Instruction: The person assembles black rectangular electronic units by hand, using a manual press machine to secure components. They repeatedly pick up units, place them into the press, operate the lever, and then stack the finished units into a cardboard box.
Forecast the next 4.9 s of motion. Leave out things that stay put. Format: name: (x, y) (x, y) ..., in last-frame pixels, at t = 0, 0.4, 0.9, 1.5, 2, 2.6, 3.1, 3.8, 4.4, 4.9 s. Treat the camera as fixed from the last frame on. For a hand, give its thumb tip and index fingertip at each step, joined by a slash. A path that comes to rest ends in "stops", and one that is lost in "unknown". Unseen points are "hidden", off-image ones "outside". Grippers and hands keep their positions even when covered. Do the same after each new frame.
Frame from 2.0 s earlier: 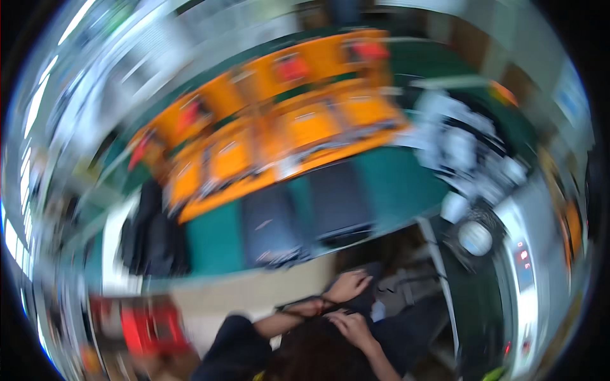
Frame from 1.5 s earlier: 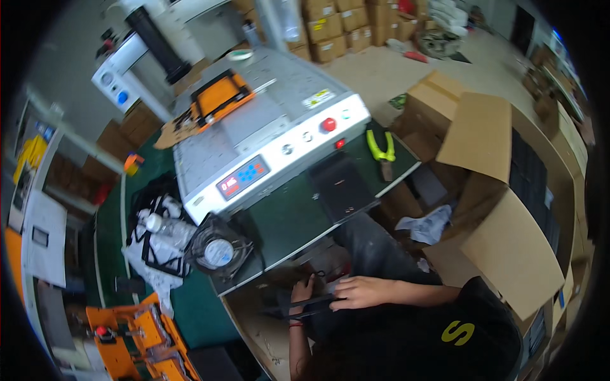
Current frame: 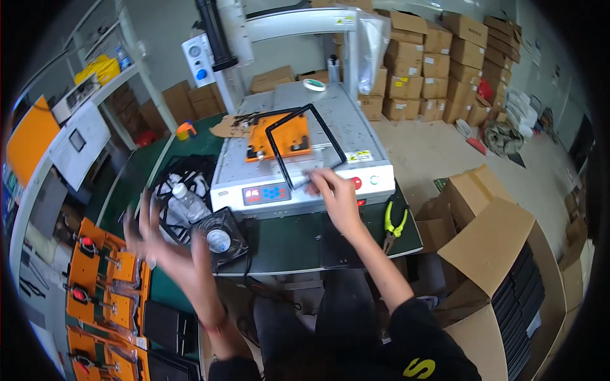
black rectangular plastic frame: (305, 147) (277, 128) (276, 120) stops
black rectangular plastic frame: (157, 233) (153, 332) (202, 309) (310, 294) (294, 331) (284, 300) (291, 302) (292, 301) stops
thin black panel: (341, 243) (341, 243) (341, 243) (341, 243) (341, 243) (326, 252) (289, 297) (291, 299) stops
left hand: (208, 202)/(144, 190) (166, 356)/(136, 325) (206, 333)/(178, 296) (324, 332)/(280, 286) (290, 356)/(340, 336) (249, 321)/(307, 290) (262, 329)/(296, 298) (266, 330)/(292, 303) (258, 332)/(288, 303) (265, 321)/(295, 299)
right hand: (316, 183)/(309, 179) (274, 143)/(273, 141) (372, 200)/(380, 180) (331, 304)/(311, 244) (325, 295)/(273, 292) (346, 294)/(335, 282) (305, 332)/(293, 324) (305, 335)/(293, 327) (306, 333)/(294, 324) (298, 354)/(284, 324)

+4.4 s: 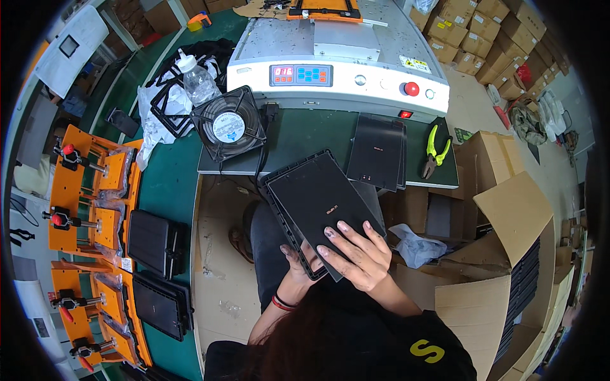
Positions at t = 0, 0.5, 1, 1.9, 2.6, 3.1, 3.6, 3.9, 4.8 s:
black rectangular plastic frame: (315, 214) (318, 216) (333, 202) (143, 300) (133, 224) (121, 226) (129, 231) (126, 230) (122, 231)
thin black panel: (327, 211) (319, 214) (334, 202) (149, 295) (145, 215) (131, 220) (132, 229) (130, 228) (124, 230)
red-handled press lever: (59, 219) (59, 219) (59, 219) (59, 219) (60, 213) (39, 190) (26, 228) stops
left hand: (266, 250)/(310, 216) (272, 236)/(315, 212) (301, 240)/(310, 220) (158, 327)/(154, 312) (67, 201)/(63, 185) (42, 183)/(47, 181) (49, 224)/(47, 231) (119, 264)/(119, 268) (117, 253)/(120, 252)
right hand: (332, 260)/(320, 247) (318, 288)/(309, 245) (356, 200)/(349, 186) (188, 318)/(172, 316) (147, 215)/(150, 219) (130, 222)/(133, 225) (131, 233)/(130, 231) (135, 219)/(130, 204) (127, 214)/(129, 207)

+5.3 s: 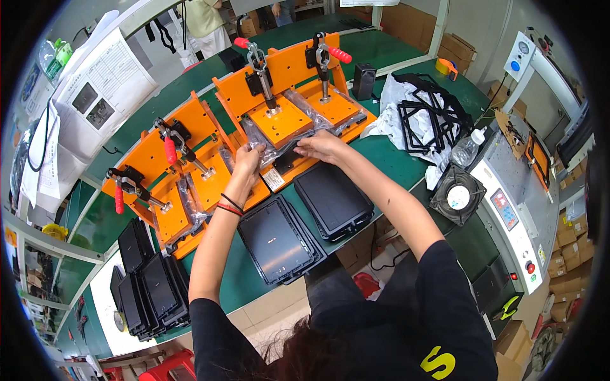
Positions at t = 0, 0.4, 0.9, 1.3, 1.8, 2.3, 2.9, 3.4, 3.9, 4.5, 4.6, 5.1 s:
black framed solar panel unit: hidden (294, 153) (335, 159) (399, 204) (390, 211) (364, 196) (326, 189) (270, 233) stops
red-handled press lever: (242, 43) (242, 43) (242, 43) (242, 43) (290, 71) (278, 81) stops
left hand: (263, 144)/(263, 143) (257, 130)/(263, 133) (244, 107)/(241, 120) (199, 11)/(213, 17) (320, 67)/(312, 69) (330, 127)/(321, 113) (263, 124)/(311, 135) (206, 181)/(248, 177) (236, 188)/(262, 186) (209, 259)/(209, 235) (214, 252)/(212, 229) (226, 240)/(215, 221)
right hand: (298, 142)/(299, 144) (304, 139)/(305, 143) (378, 156)/(378, 167) (445, 224)/(441, 231) (432, 232)/(427, 238) (400, 228)/(394, 232) (360, 229)/(360, 216) (306, 269)/(298, 262) (292, 277)/(288, 270) (293, 255)/(296, 227) (279, 235)/(290, 207) (277, 209)/(290, 190)

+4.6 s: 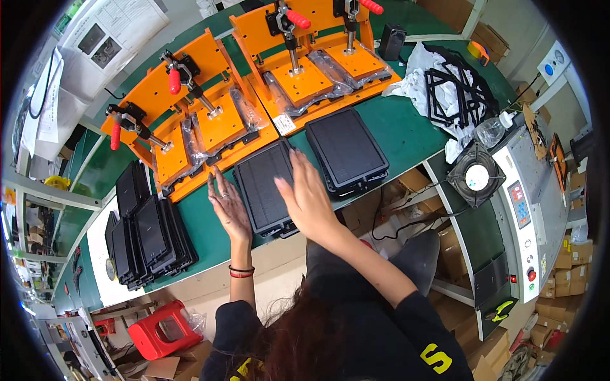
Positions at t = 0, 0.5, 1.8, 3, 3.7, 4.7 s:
black rectangular plastic frame: hidden hidden outside outside (471, 243) (534, 284)
left hand: (208, 197)/(209, 173) (223, 184)/(214, 165) (484, 186)/(485, 191) (498, 267)/(500, 259) (468, 232)/(474, 223) (492, 220)/(495, 219)
right hand: (280, 182)/(297, 153) (282, 154)/(298, 136) outside outside (431, 297)/(453, 286) (510, 297)/(513, 292)

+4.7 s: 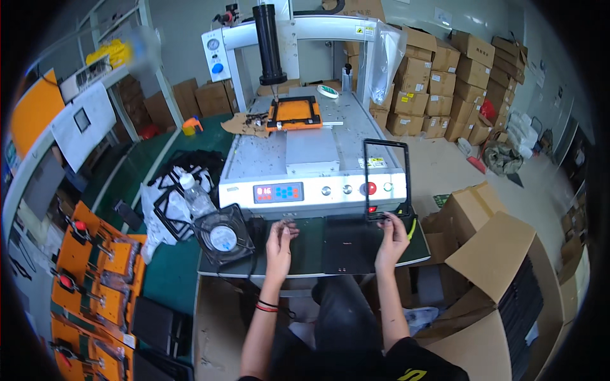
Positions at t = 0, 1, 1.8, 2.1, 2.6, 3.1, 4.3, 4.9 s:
black rectangular plastic frame: (294, 110) (294, 110) (294, 110) (289, 116) (289, 126) (182, 282) (232, 336) (287, 320)
black rectangular plastic frame: (387, 180) (378, 183) (369, 189) (375, 185) (378, 153) (305, 128) (289, 136) (289, 136)
left hand: (285, 228)/(289, 222) (289, 229)/(297, 230) (300, 224)/(290, 208) (307, 121)/(261, 103) (315, 120)/(273, 97) (200, 312)/(125, 277) (254, 353)/(201, 319) (307, 339)/(242, 301)
right hand: (387, 219)/(384, 213) (384, 219)/(380, 212) (378, 219)/(374, 213) (374, 222)/(371, 215) (370, 199)/(367, 192) (307, 131)/(306, 129) (381, 203)/(394, 178) (367, 208)/(383, 172)

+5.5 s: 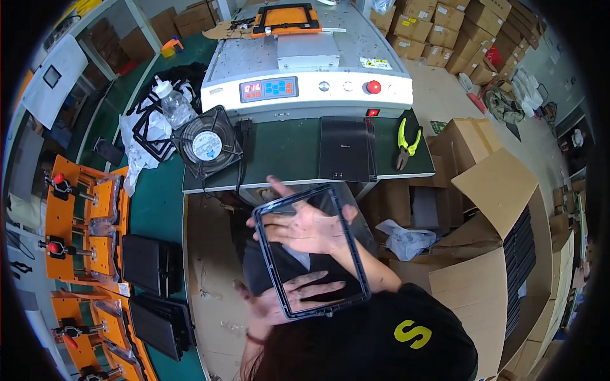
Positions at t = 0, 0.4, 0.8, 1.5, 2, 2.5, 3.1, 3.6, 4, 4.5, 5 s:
black rectangular plastic frame: (311, 252) (290, 267) (284, 241) (291, 232) (288, 232) (290, 232) (295, 234) (291, 241) (198, 257) (138, 367) (162, 378)
thin black panel: (345, 149) (345, 149) (364, 135) (298, 225) (297, 227) (299, 224) (295, 219) (293, 239) (208, 251) (143, 365) (165, 375)
left hand: (248, 280)/(325, 268) (263, 273)/(333, 247) (242, 265)/(311, 217) (251, 258)/(309, 227) (240, 262)/(299, 222) (246, 257)/(303, 218) (247, 251)/(289, 218) (237, 241)/(289, 218) (215, 293)/(197, 276) outside unknown
right hand: (361, 209)/(265, 183) (318, 191)/(331, 148) (389, 163)/(385, 146) (319, 262)/(313, 259) (320, 265)/(312, 262) (318, 260)/(312, 255) (314, 253)/(297, 243) (314, 217)/(307, 214) (210, 245)/(205, 234) (178, 375)/(166, 375) outside

